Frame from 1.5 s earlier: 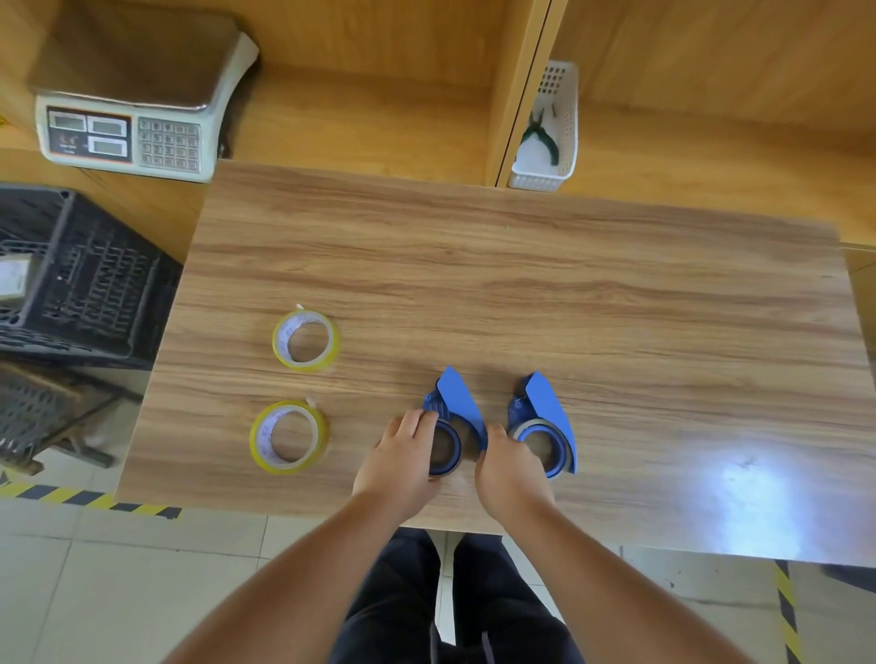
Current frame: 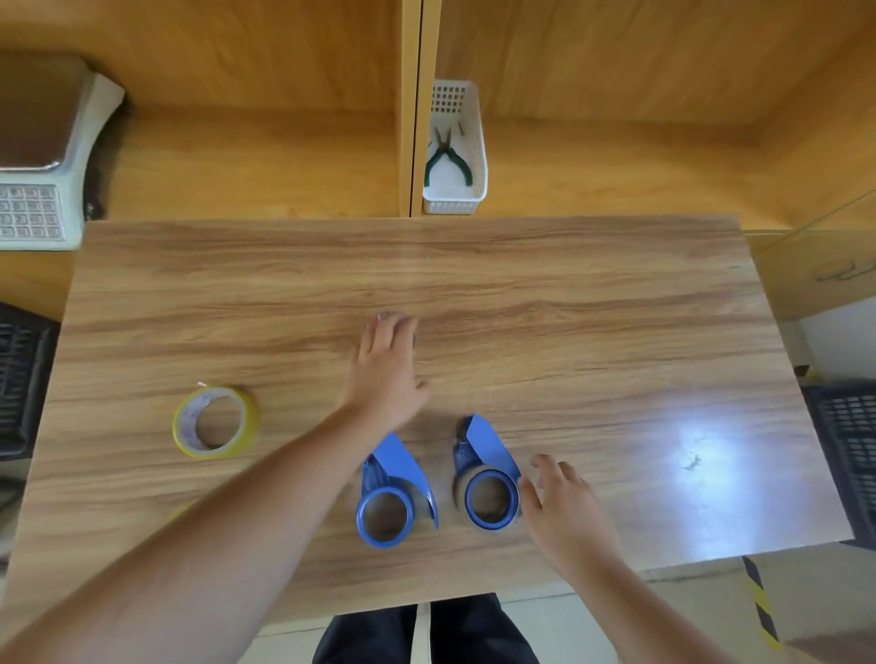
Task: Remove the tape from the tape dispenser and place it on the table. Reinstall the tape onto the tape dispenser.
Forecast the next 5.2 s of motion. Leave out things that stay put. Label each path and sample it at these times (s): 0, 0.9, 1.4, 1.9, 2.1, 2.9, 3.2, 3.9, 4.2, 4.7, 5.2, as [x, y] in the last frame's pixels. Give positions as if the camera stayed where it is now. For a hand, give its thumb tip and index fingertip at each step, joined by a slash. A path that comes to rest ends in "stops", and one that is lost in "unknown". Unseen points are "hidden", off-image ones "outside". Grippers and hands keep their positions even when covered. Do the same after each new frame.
blue tape dispenser: [487, 470] [503, 475] [513, 483] stops
thin clear tape roll: [487, 497] [499, 502] [502, 511] [521, 509] [520, 415] [496, 341] stops
yellow tape roll: [215, 422] [215, 422] [215, 422] [215, 422] [215, 422] [215, 422] [215, 422] [221, 417] [226, 416] [351, 506] [389, 516]
left hand: [433, 396]/[418, 332] [517, 534]/[481, 464] [516, 542]/[488, 467] [547, 543]/[513, 460] [547, 454]/[510, 378] [512, 365]/[498, 300] [425, 429]/[401, 372] [258, 447]/[179, 387] [253, 446]/[188, 387] [375, 541]/[310, 456] [414, 546]/[357, 471]
right hand: [526, 476]/[531, 458] [545, 507]/[531, 493] [560, 505]/[547, 489] [567, 493]/[562, 470] [576, 457]/[582, 424] [551, 434]/[567, 398] [470, 422]/[486, 378] [363, 460]/[381, 411] [367, 467]/[384, 417] [416, 488]/[421, 465] [430, 495]/[421, 467]

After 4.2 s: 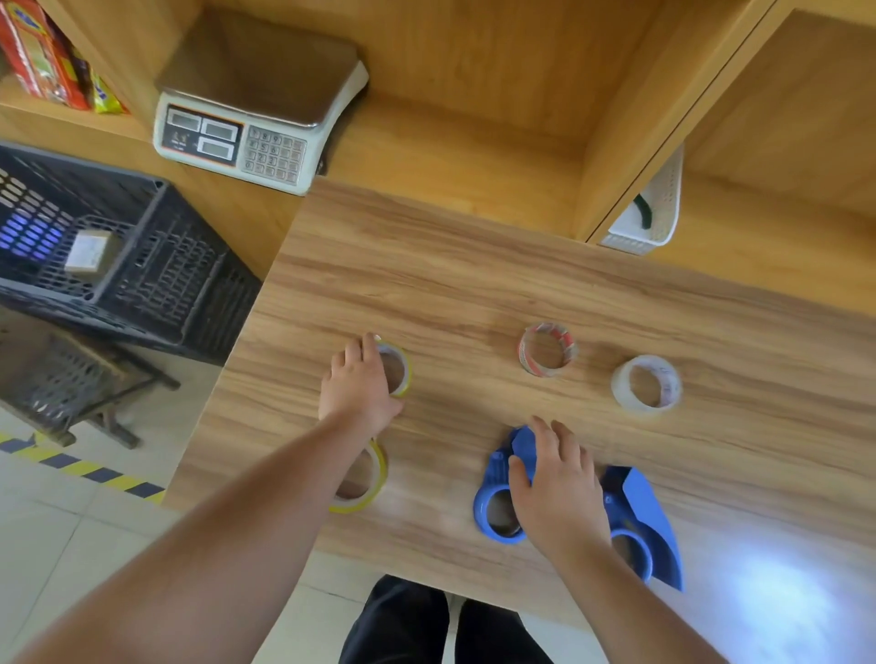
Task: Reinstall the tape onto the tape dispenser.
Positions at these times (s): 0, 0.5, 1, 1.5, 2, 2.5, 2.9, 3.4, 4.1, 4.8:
blue tape dispenser: [504, 482] [528, 479] [527, 481] [525, 481] [533, 482] stops
yellow tape roll: [386, 370] [492, 490] [517, 513] stops
yellow tape roll: [356, 475] [356, 475] [356, 475] [356, 475] [349, 474] [354, 468] [399, 474] [594, 548] [634, 556] [620, 549]
left hand: [406, 404]/[369, 334] [513, 531]/[473, 429] [538, 550]/[502, 459] [541, 545]/[492, 457] [388, 508]/[319, 436] [365, 510]/[339, 424] [412, 523]/[381, 430] [634, 612]/[588, 491] [689, 594]/[605, 517] [675, 572]/[584, 518]
right hand: [516, 459]/[539, 418] [555, 496]/[557, 477] [566, 508]/[556, 478] [561, 505]/[557, 474] [445, 472]/[459, 415] [410, 481]/[425, 427] [462, 464]/[475, 415] [680, 533]/[690, 501] [695, 554]/[679, 532] [693, 559]/[671, 534]

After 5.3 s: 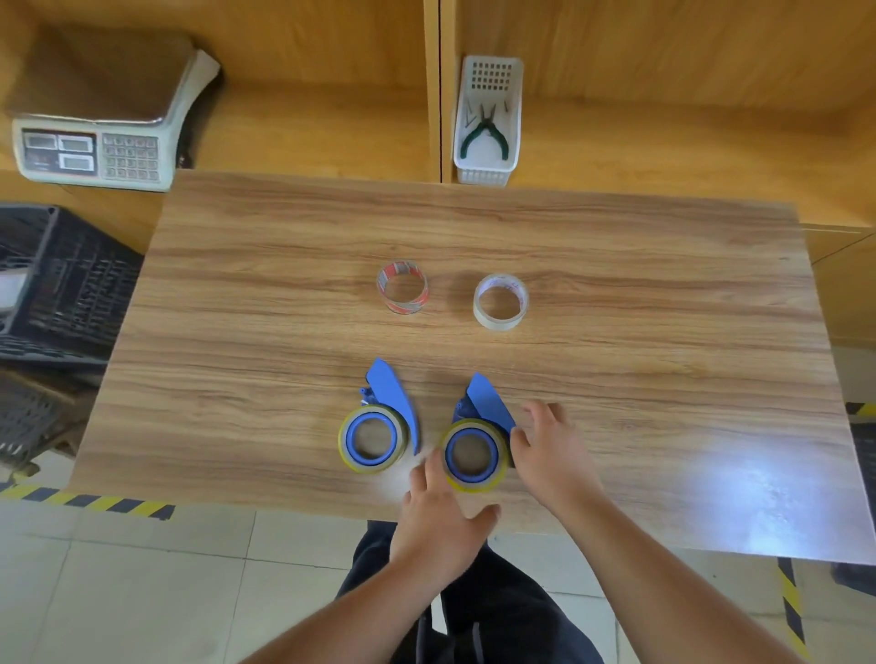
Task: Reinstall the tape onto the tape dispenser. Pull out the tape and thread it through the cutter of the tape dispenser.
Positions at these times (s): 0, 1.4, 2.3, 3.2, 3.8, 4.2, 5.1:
blue tape dispenser: [383, 412] [371, 411] [449, 326] [459, 352] [445, 380] [446, 363] [429, 422]
yellow tape roll: [372, 438] [355, 439] [399, 375] [464, 456] [502, 456] [479, 453] [451, 513]
left hand: [495, 500]/[438, 442] [351, 430]/[340, 414] [404, 365]/[361, 354] [439, 375]/[430, 387] [512, 317]/[499, 332] [518, 319]/[507, 329] [489, 395]/[492, 400]
right hand: [519, 426]/[523, 402] [381, 434]/[395, 408] [417, 367]/[418, 354] [431, 428]/[399, 402] [420, 416]/[392, 422] [422, 428]/[402, 409] [425, 483]/[407, 477]

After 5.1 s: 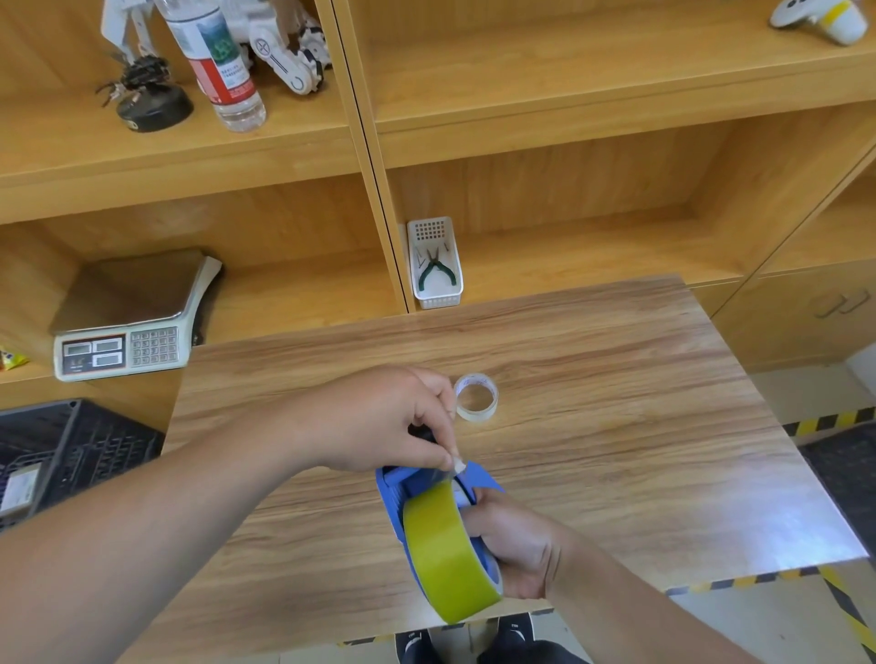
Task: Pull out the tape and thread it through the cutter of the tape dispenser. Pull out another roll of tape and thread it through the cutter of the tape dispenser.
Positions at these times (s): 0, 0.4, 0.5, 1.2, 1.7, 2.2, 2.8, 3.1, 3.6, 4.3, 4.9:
blue tape dispenser: [424, 490] [441, 462] [442, 469] [428, 502] [392, 537] [378, 515] [367, 528] stops
blue tape dispenser: [480, 511] [480, 511] [480, 511] [480, 511] [480, 511] [480, 511] [480, 511] [480, 511] [471, 505] [491, 508] [516, 421]
yellow tape roll: [450, 549] [465, 532] [465, 542] [464, 581] [423, 608] [367, 558] [359, 561] [359, 561] [351, 561] stops
yellow tape roll: [482, 542] [482, 542] [482, 542] [482, 542] [482, 542] [482, 542] [482, 542] [482, 542] [470, 540] [493, 542] [502, 460]
left hand: [457, 459]/[460, 462] [439, 410]/[423, 413] [428, 413]/[412, 417] [406, 444]/[403, 449] [386, 482]/[391, 481] [324, 538]/[327, 541] [340, 557]/[342, 545] [341, 557]/[340, 547] [393, 533]/[386, 517] [481, 535]/[461, 530] [506, 465]/[481, 442]
right hand: [433, 542]/[417, 534] [441, 530]/[420, 518] [444, 537]/[419, 519] [435, 556]/[412, 535] [401, 587]/[385, 574] [374, 551]/[375, 528] [371, 547]/[375, 528] [368, 545]/[376, 515] [460, 510]/[487, 471] [507, 526]/[508, 504] [507, 451]/[504, 439]

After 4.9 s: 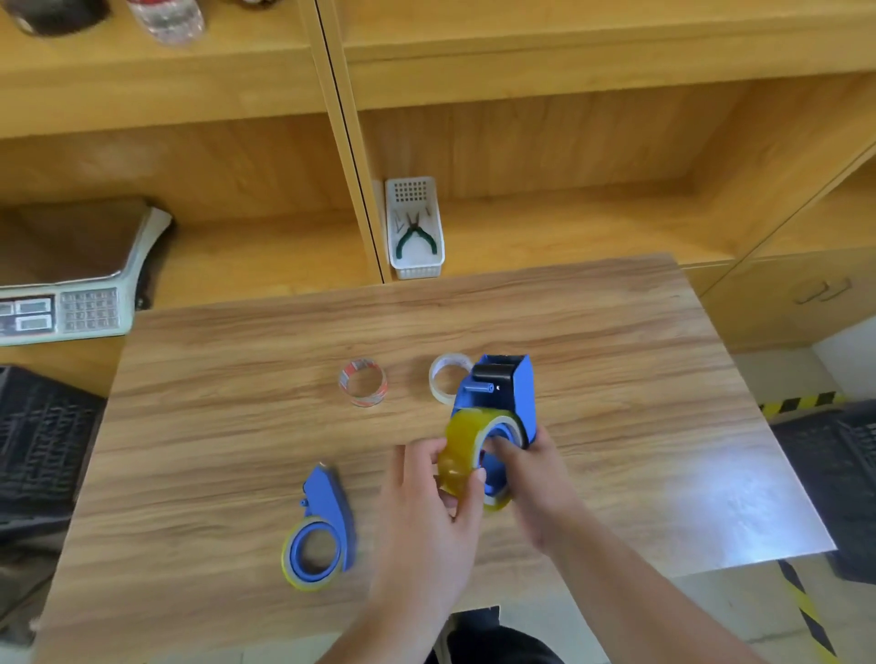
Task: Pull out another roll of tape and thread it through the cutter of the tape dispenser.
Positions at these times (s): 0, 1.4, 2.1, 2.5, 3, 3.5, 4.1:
blue tape dispenser: [498, 418] [441, 484] [443, 465] [438, 498] [428, 527] [455, 513] [450, 521]
yellow tape roll: [480, 459] [484, 541] [473, 539] [476, 576] [460, 603] [451, 557] [448, 555]
left hand: [485, 471]/[458, 445] [469, 427]/[470, 437] [416, 382]/[415, 396] [412, 449]/[403, 455] [426, 495]/[438, 499] [394, 539]/[399, 531] [417, 571]/[409, 537]
right hand: [486, 448]/[483, 435] [427, 537]/[429, 535] [450, 535]/[439, 523] [450, 555]/[428, 534] [435, 575]/[411, 541] [456, 544]/[455, 515] [459, 538]/[467, 510]

